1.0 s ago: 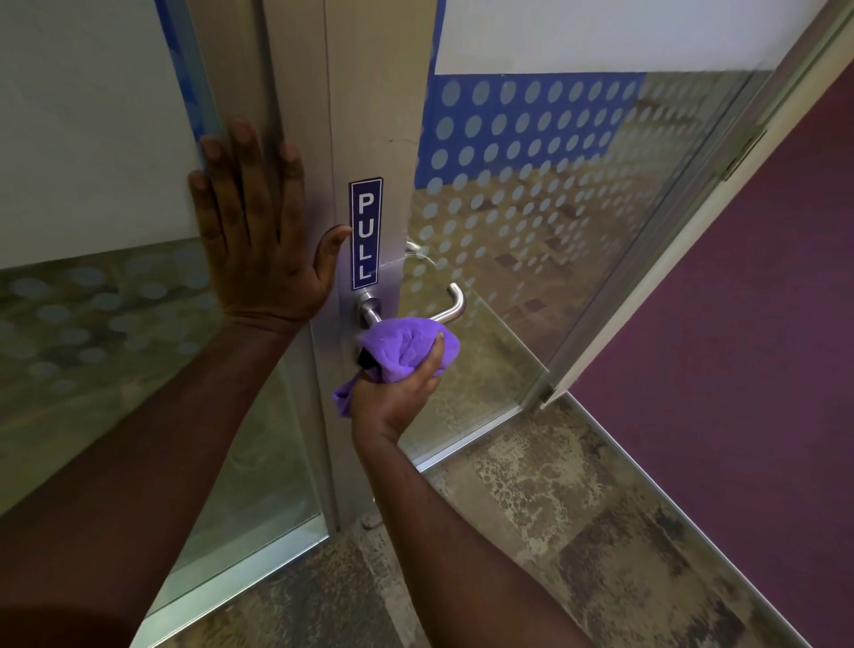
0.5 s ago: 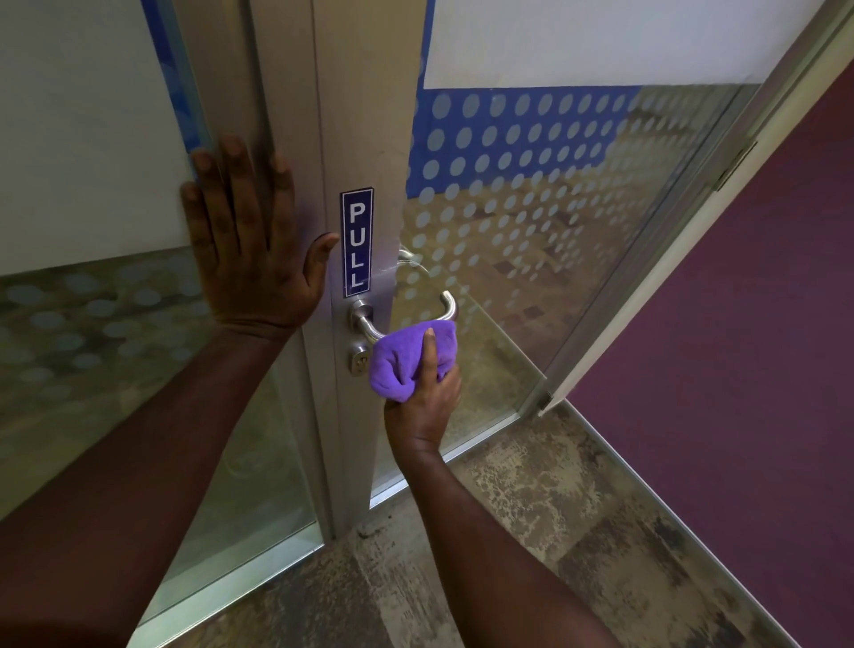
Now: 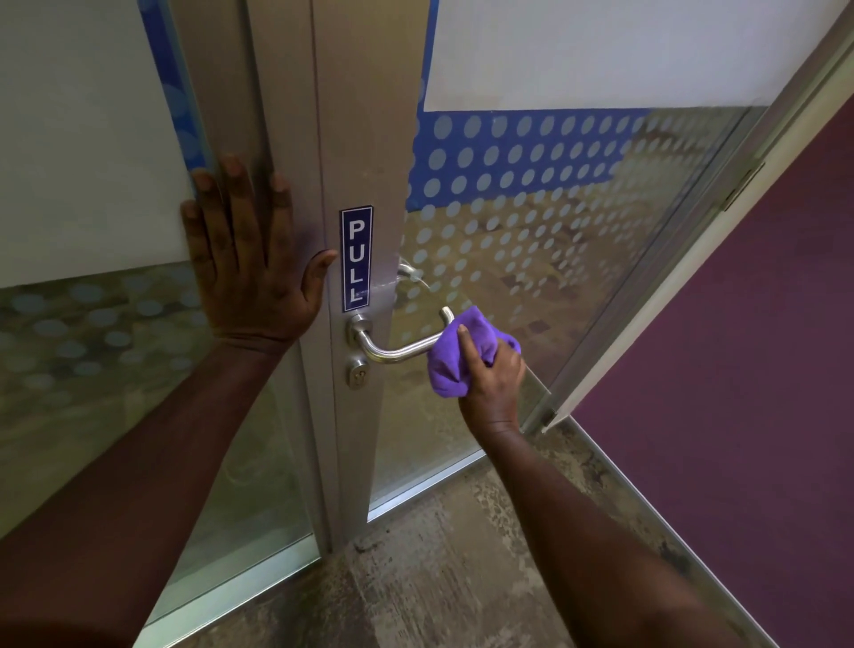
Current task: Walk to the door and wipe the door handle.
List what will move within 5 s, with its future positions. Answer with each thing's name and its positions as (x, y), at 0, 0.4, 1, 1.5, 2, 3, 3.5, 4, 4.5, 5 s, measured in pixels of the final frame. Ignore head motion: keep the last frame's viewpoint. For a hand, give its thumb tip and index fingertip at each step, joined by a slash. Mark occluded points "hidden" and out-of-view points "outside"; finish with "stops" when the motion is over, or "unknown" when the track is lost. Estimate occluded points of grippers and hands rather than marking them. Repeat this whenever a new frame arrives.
purple towel: (466, 350) (477, 341) (506, 317) (527, 307) (543, 325) (575, 370) (543, 387) (530, 394) (590, 446) (715, 607)
left hand: (315, 234)/(253, 172) (315, 234)/(253, 168) (323, 234)/(261, 168) (342, 232)/(264, 179) (440, 322)/(486, 348) (551, 338)/(527, 339) (532, 368)/(510, 355) (504, 347)/(490, 339) (541, 413)/(541, 403) (677, 554)/(681, 576)
right hand: (468, 360)/(467, 323) (480, 380)/(484, 321) (493, 349)/(531, 288) (493, 326)/(561, 277) (601, 315)/(518, 292) (647, 352)/(581, 341) (587, 390)/(547, 367) (578, 366)/(534, 360) (639, 468)/(596, 443) (772, 645)/(741, 600)

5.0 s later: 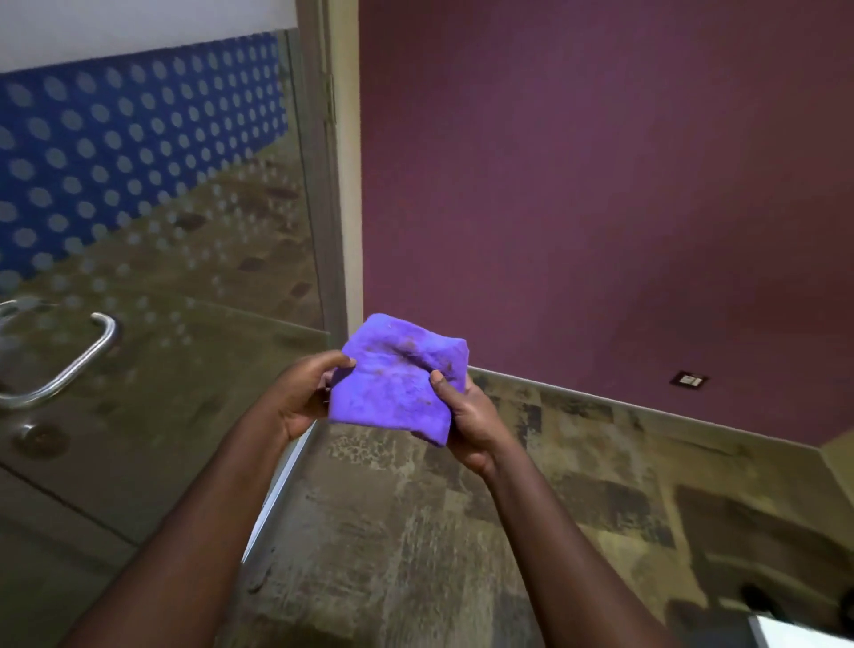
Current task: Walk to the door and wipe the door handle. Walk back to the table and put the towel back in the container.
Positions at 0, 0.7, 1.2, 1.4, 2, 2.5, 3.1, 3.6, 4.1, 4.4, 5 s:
purple towel: (398, 378) (656, 508) (809, 633) outside outside outside outside outside outside outside outside
left hand: (361, 365)/(363, 375) (621, 492)/(630, 471) (765, 597)/(794, 584) outside/(845, 636) outside outside outside outside outside outside outside
right hand: (429, 374)/(419, 365) (687, 527)/(677, 497) outside/(833, 631) outside outside outside outside outside outside outside outside

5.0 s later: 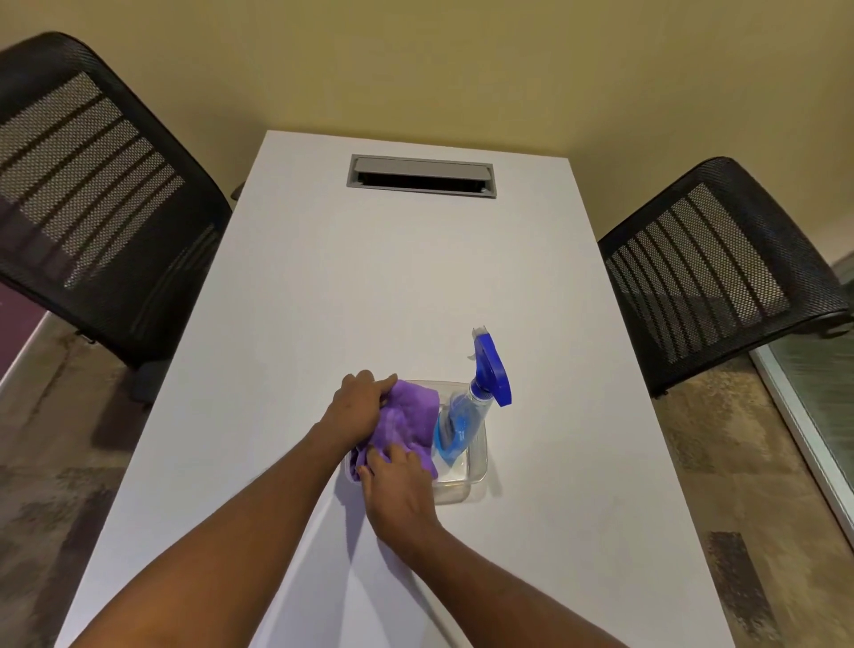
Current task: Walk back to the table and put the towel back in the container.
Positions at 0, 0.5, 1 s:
left hand: (391, 382)/(386, 387) (380, 397)/(386, 397) (381, 394)/(380, 401)
right hand: (363, 471)/(375, 448) (364, 486)/(372, 461) (362, 476)/(370, 467)

